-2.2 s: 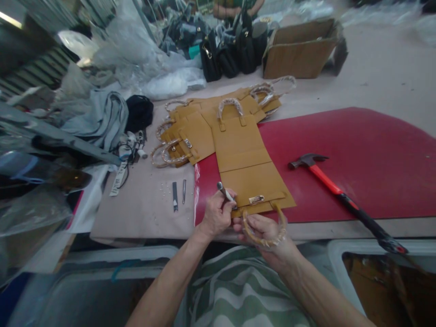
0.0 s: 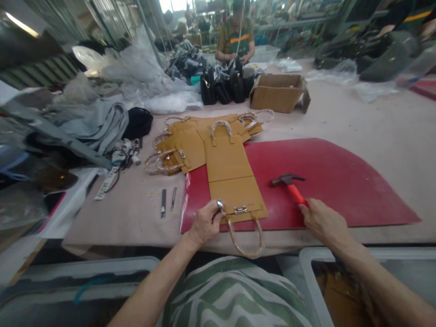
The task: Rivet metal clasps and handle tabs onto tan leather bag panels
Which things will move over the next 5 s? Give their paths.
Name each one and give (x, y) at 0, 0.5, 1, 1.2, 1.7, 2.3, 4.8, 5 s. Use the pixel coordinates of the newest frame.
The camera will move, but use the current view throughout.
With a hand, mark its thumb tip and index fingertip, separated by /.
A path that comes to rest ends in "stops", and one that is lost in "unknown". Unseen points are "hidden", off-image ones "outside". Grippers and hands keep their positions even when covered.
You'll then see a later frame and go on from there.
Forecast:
claw hammer with red and black handle: (305, 205) (307, 212) (307, 212) (307, 212) (307, 212) (307, 212) (338, 215) (333, 213)
tan leather bag panel with handles: (230, 176) (233, 177) (234, 175) (235, 174) (240, 170) (239, 170) (232, 175) (232, 175)
two-pronged metal punch: (221, 206) (211, 205) (204, 199) (222, 188) (238, 183) (241, 187) (256, 203) (260, 205)
left hand: (221, 213)/(225, 210) (218, 210)/(220, 207) (214, 202)/(214, 200) (233, 195)/(233, 194) (247, 189)/(248, 190) (252, 196)/(252, 194) (256, 213)/(258, 213) (263, 214)/(262, 209)
right hand: (300, 204)/(302, 209) (264, 218)/(266, 216) (260, 212)/(264, 211) (259, 207)/(257, 210) (259, 207)/(258, 214) (257, 210)/(255, 214) (327, 219)/(330, 235) unknown

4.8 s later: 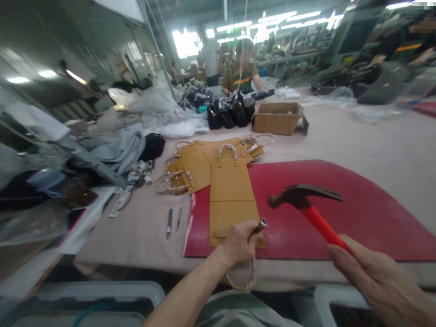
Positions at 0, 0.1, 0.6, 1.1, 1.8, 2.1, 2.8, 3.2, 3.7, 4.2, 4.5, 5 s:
claw hammer with red and black handle: (339, 243) (333, 241) (317, 233) (307, 228) stops
two-pronged metal punch: (260, 227) (264, 229) (211, 213) (168, 200) (159, 214) stops
flat dark metal chisel punch: (170, 223) (170, 223) (170, 223) (170, 223) (170, 223) (170, 223) (170, 223) (170, 223) (170, 223) (170, 223) (171, 211) (199, 209)

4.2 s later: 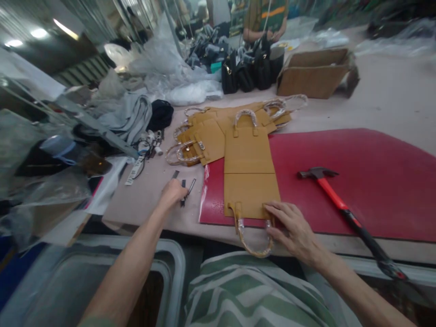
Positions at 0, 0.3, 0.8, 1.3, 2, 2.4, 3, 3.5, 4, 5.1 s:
flat dark metal chisel punch: (183, 191) (186, 181) (219, 177) (217, 180) (246, 192) (247, 194) (245, 194) (248, 194) (252, 198) (258, 194)
left hand: (187, 192)/(185, 192) (191, 184)/(189, 187) (217, 183)/(213, 177) (219, 189)/(217, 186) (246, 202)/(247, 199) (247, 203)/(248, 202) (245, 203)/(244, 200) (247, 203)/(246, 201) (250, 204)/(252, 203) (256, 203)/(258, 203)
right hand: (270, 226)/(266, 208) (277, 215)/(273, 203) (274, 213)/(271, 204) stops

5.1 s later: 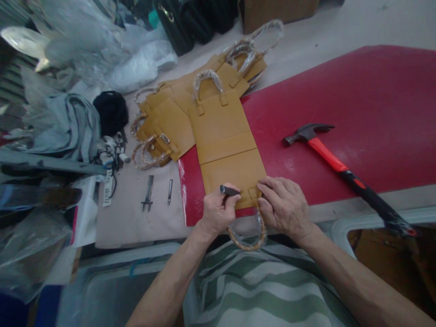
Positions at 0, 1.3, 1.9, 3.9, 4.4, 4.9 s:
claw hammer with red and black handle: (343, 170) (343, 170) (343, 170) hidden (270, 180) (267, 179)
flat dark metal chisel punch: (230, 191) (219, 192) (226, 192) (236, 187) (235, 190) (210, 188)
left hand: (237, 194)/(239, 192) (226, 194)/(226, 191) (233, 194)/(233, 190) (239, 194)/(241, 194) (240, 196)/(242, 190) (219, 192)/(218, 188)

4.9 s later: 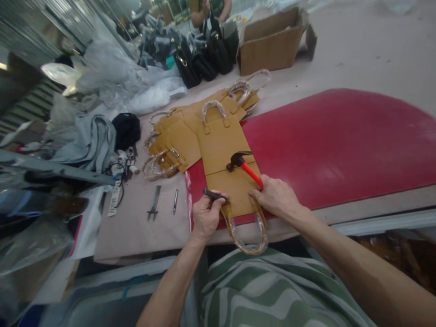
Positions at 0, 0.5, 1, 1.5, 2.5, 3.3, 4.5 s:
claw hammer with red and black handle: (264, 188) (264, 189) (265, 188) (267, 190) hidden (306, 185) (299, 175)
flat dark metal chisel punch: (215, 195) (222, 199) (226, 200) (229, 199) (234, 201) (231, 202) (178, 198)
thin round metal hole punch: (175, 202) (175, 202) (175, 202) (175, 202) (175, 202) (175, 202) (167, 192)
left hand: (223, 198)/(222, 196) (228, 202)/(230, 199) (232, 202)/(234, 201) (234, 202)/(236, 201) (236, 205)/(238, 204) (234, 205)/(237, 203) (169, 195)/(166, 196)

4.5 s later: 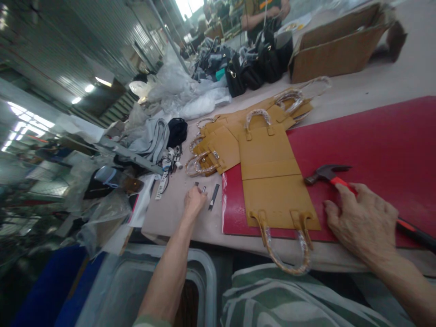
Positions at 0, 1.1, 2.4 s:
claw hammer with red and black handle: (364, 200) (382, 214) (413, 229)
thin round metal hole punch: (204, 190) (268, 205) (276, 208)
left hand: (206, 193)/(202, 193) (269, 201)/(269, 206) (276, 212)/(280, 215)
right hand: (330, 200)/(338, 181) (330, 202)/(338, 187) (366, 225)/(390, 245)

